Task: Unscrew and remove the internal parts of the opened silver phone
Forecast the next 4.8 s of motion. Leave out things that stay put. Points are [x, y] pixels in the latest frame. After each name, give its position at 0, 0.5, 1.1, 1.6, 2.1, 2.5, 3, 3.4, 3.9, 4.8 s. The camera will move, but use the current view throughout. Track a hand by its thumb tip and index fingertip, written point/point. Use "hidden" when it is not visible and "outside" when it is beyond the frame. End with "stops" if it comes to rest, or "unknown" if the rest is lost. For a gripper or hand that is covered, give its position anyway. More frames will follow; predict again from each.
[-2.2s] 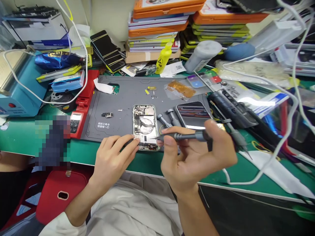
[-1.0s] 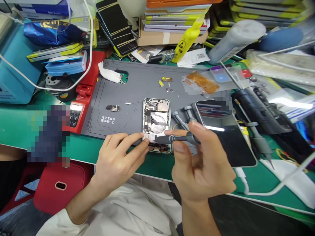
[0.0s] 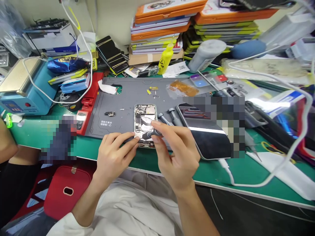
gray precision screwdriver: [151, 134] [151, 134] [155, 134] [155, 133] [156, 133] [156, 133] [197, 139] [174, 137] [173, 137] [169, 137]
left hand: [135, 142]/[139, 140] [135, 143]/[139, 140] [117, 117]/[118, 116] [113, 127]/[114, 127] [112, 127]/[112, 128] [113, 123]/[115, 127] [140, 141]/[137, 144] [141, 143]/[142, 143] [141, 143]/[143, 144] [143, 149]/[143, 148]
right hand: [155, 135]/[152, 121] [155, 136]/[150, 121] [148, 140]/[162, 118] [148, 139]/[165, 119] [149, 139]/[169, 119] [148, 139]/[167, 118] [186, 141]/[226, 123] [170, 141]/[189, 118] [168, 141]/[188, 119] [170, 139]/[181, 117]

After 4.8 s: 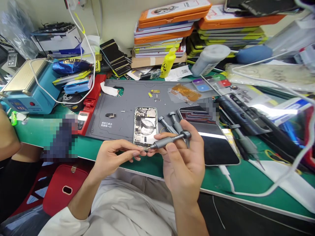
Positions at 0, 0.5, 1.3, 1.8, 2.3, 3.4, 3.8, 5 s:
gray precision screwdriver: [168, 140] [169, 140] [166, 141] [178, 139] [150, 136] [138, 133] [138, 134] [140, 130]
left hand: [142, 151]/[142, 150] [142, 151]/[142, 150] [142, 154]/[142, 154] [110, 129]/[118, 136] [119, 135]/[125, 145] [122, 136]/[128, 146] [122, 136]/[128, 145] [124, 137]/[128, 147]
right hand: [169, 143]/[181, 121] [168, 143]/[181, 123] [167, 143]/[178, 122] [178, 141]/[196, 121] [144, 143]/[154, 125] [145, 135]/[137, 120] [146, 134]/[136, 120] [140, 132]/[131, 122]

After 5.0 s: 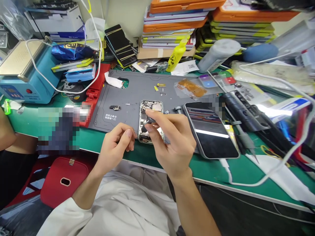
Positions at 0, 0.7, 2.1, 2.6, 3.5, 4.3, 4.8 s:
gray precision screwdriver: [151, 121] [153, 125] [162, 114] [154, 113] [150, 117] [153, 117] [191, 124]
left hand: [132, 129]/[134, 139] [130, 130]/[135, 139] [131, 143]/[131, 149] [131, 143]/[130, 147] [122, 133]/[128, 139] [127, 110]/[124, 113] [142, 122]/[136, 130]
right hand: [149, 124]/[143, 112] [159, 130]/[159, 111] [151, 120]/[175, 95] [147, 119]/[158, 96] [154, 122]/[151, 104] [147, 124]/[153, 105] [178, 127]/[236, 103]

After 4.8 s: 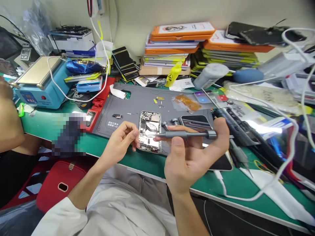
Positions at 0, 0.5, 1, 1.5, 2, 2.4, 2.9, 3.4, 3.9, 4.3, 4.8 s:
gray precision screwdriver: [183, 134] [172, 135] [172, 134] [170, 134] [169, 134] [168, 135] [160, 138] [154, 134] [143, 135] [135, 136] [133, 135]
left hand: [142, 130]/[137, 138] [141, 135]/[142, 138] [143, 140]/[142, 141] [144, 145]/[142, 144] [145, 146]/[143, 146] [147, 148]/[145, 148] [125, 127]/[127, 135] [127, 130]/[130, 137] [138, 138]/[143, 131] [138, 137]/[144, 132] [139, 134]/[137, 134]
right hand: [173, 137]/[217, 119] [164, 139]/[192, 120] [166, 138]/[190, 116] [165, 138]/[184, 117] [164, 138]/[182, 117] [165, 137]/[181, 116] [152, 141]/[167, 129] [148, 138]/[156, 122] [150, 139]/[146, 124] [144, 134]/[138, 123] [145, 131]/[136, 121]

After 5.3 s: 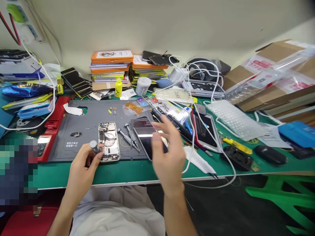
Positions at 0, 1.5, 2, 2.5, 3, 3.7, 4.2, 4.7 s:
right hand: [152, 135]/[160, 115] [152, 140]/[158, 125] [154, 142]/[154, 126] [155, 141]/[154, 125] [163, 133]/[156, 126] [162, 134]/[157, 126] [173, 160]/[159, 155] [171, 148]/[160, 136]

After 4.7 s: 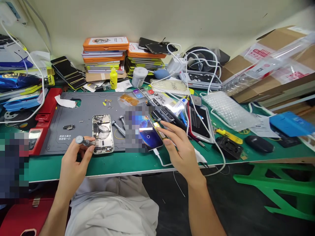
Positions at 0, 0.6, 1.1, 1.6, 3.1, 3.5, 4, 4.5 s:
right hand: [164, 139]/[154, 129] [147, 132]/[137, 120] [146, 136]/[135, 125] [150, 135]/[140, 122] [140, 150]/[158, 126] [150, 146]/[155, 128] [154, 139]/[154, 125] [155, 142]/[153, 126]

